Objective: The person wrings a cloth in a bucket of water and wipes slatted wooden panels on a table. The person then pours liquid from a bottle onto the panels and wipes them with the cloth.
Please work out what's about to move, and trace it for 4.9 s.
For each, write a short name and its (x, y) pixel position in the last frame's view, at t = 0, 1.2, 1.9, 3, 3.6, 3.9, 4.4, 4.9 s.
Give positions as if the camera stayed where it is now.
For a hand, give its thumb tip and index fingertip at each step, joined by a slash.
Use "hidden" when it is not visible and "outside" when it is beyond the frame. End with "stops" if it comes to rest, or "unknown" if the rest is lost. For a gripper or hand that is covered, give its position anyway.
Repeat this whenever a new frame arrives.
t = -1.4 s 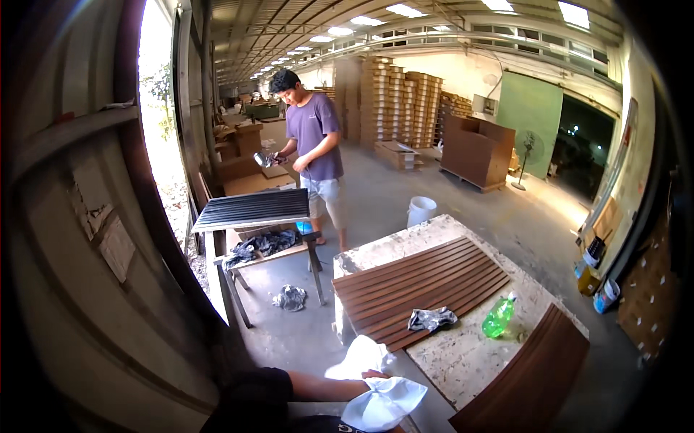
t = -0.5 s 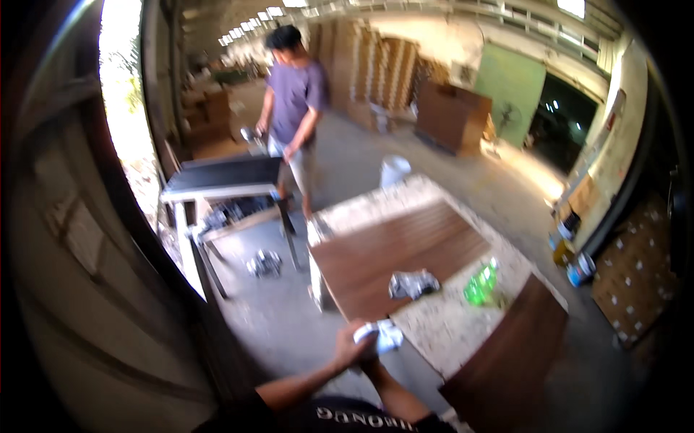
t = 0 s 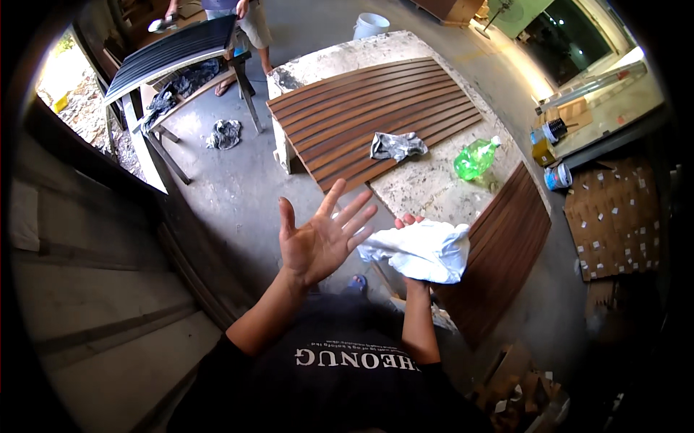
white cloth: (425, 250) (392, 250) (340, 231) (343, 231) (353, 233) (392, 230) (269, 181) (351, 209)
left hand: (280, 197)/(346, 181) (375, 255)/(397, 226) (378, 184)/(384, 173) (342, 221)/(352, 220) (352, 217)/(357, 209) (377, 217)/(376, 212) (292, 179)/(290, 161) (322, 186)/(342, 187)
right hand: (429, 232)/(412, 217) (399, 243)/(388, 227) (350, 250)/(360, 225) (342, 241)/(340, 217) (433, 144)/(424, 145) (381, 145)/(388, 144) (404, 182)/(388, 208) (327, 221)/(318, 206)

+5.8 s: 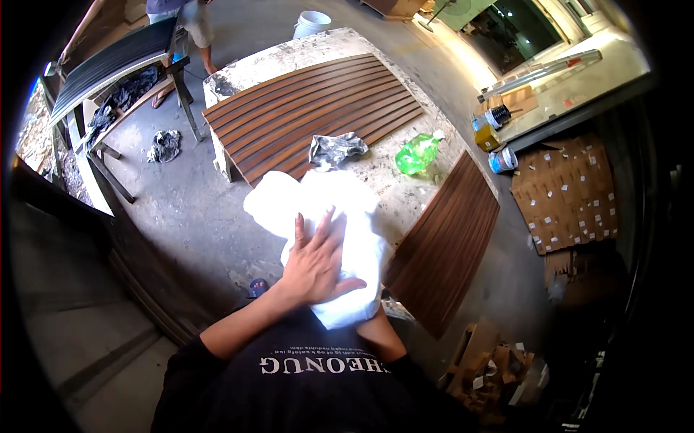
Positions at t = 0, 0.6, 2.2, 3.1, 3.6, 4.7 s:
white cloth: (336, 238) (388, 269) (384, 269) (459, 269) stops
stained grey rag: (336, 149) (336, 149) (336, 149) (336, 149) (336, 149) (366, 122)
brown slatted wooden panel: (309, 114) (309, 114) (309, 114) (308, 118) (297, 134) (313, 128)
left hand: (366, 286)/(353, 224) (275, 209)/(339, 204) (348, 258)/(348, 230) (229, 192)/(224, 199) (213, 196)/(205, 185) (351, 120)/(346, 121)
right hand: (391, 241)/(350, 216) (431, 259)/(398, 230) (406, 239)/(390, 227) (420, 165)/(446, 160) (407, 169)/(422, 163) (407, 169)/(420, 167)

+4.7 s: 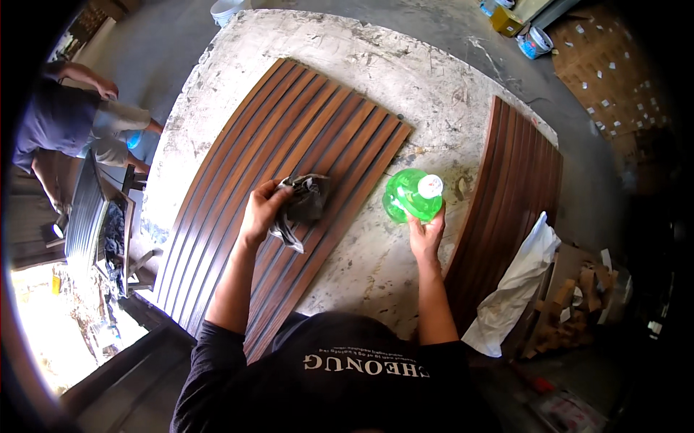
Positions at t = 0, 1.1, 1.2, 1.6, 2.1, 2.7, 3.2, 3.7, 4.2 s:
stained grey rag: (300, 208) (286, 205) (283, 204) (287, 203) (272, 220) (274, 218) (290, 195) (275, 196) (263, 207)
left hand: (290, 189)/(288, 186) (249, 175)/(258, 176) (231, 186)/(243, 183) (268, 203)/(270, 185) (245, 229)/(248, 221) (268, 166)/(266, 157) (243, 198)/(241, 189) (222, 212)/(211, 197) (253, 265)/(249, 258)
right hand: (407, 208)/(427, 193) (404, 206)/(423, 191) (405, 206)/(424, 190) (382, 235)/(421, 225) (297, 242)/(300, 236) (281, 225)/(288, 215) (324, 174)/(341, 155) (329, 195)/(324, 187) (320, 200)/(322, 179)

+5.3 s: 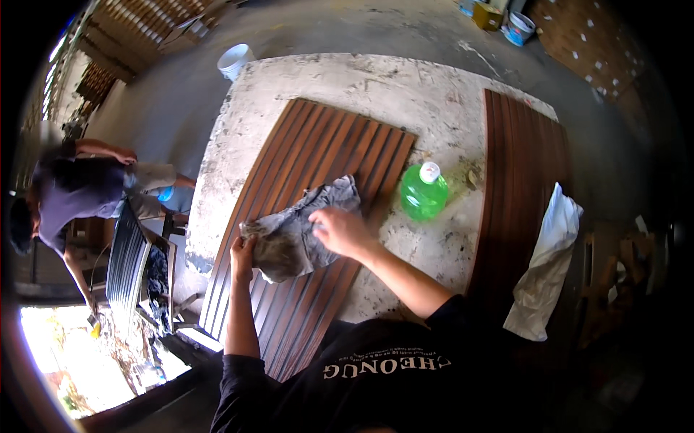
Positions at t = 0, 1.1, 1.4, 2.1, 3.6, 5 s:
stained grey rag: (298, 231) (328, 212) (330, 246) (333, 224) (359, 179) (396, 138)
green plastic bottle: (424, 191) (424, 191) (424, 191) (424, 191) (430, 190) (438, 171)
left hand: (254, 236)/(254, 235) (304, 198)/(307, 186) (313, 246)/(306, 201) (318, 228)/(306, 205) (362, 187)/(354, 174) (397, 144)/(400, 131)
right hand: (317, 226)/(317, 211) (318, 267)/(329, 222) (345, 232)/(333, 232) (364, 209)/(350, 211) (419, 200)/(437, 182) (444, 190)/(453, 166)

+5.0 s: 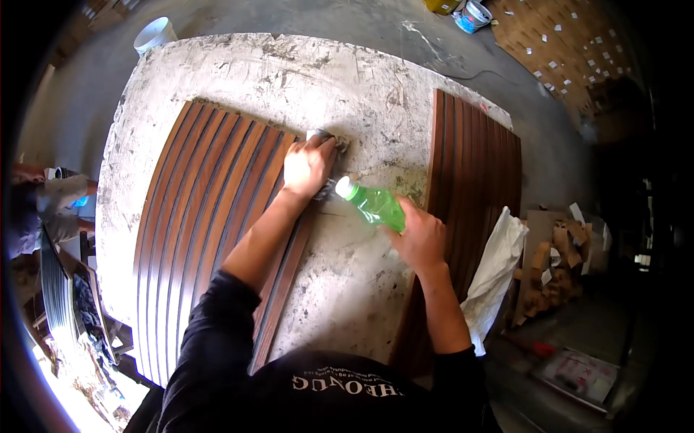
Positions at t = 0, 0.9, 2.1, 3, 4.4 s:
stained grey rag: (325, 152) (359, 200) (287, 256) (309, 160) (260, 237)
green plastic bottle: (377, 206) (420, 192) (422, 193) (427, 195) (427, 195)
left hand: (326, 159)/(331, 142) (364, 205)/(371, 195) (292, 259)/(293, 255) (317, 163)/(315, 158) (256, 239)/(259, 230)
right hand: (383, 226)/(396, 197) (409, 197)/(435, 184) (405, 204)/(436, 193) (337, 161)/(340, 147) (341, 163)/(345, 150)

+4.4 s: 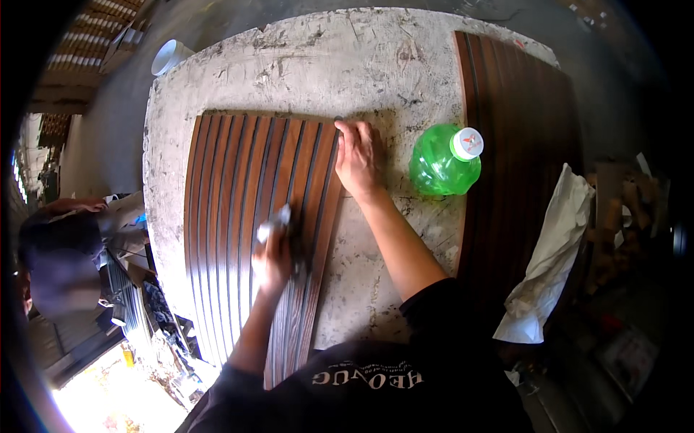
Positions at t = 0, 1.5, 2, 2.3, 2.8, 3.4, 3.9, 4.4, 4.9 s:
stained grey rag: (282, 233) (306, 220) (299, 239) (299, 234) (296, 323) (285, 286) (281, 299) (303, 274) (303, 296)
green plastic bottle: (446, 159) (446, 159) (446, 159) (446, 159) (446, 159) (376, 248) (359, 242) (357, 223) (356, 229)
left hand: (278, 236)/(279, 227) (314, 233)/(310, 223) (304, 244)/(303, 234) (302, 238)/(304, 231) (302, 325)/(300, 323) (267, 275)/(269, 273) (267, 293)/(264, 291) (314, 280)/(302, 266) (310, 299)/(305, 289)
right hand: (343, 139)/(341, 125) (340, 131)/(334, 119) (337, 131)/(332, 121) (337, 129)/(331, 117) (443, 180)/(511, 152) (383, 250)/(389, 223) (392, 236)/(360, 219) (388, 224)/(355, 204) (364, 236)/(371, 205)

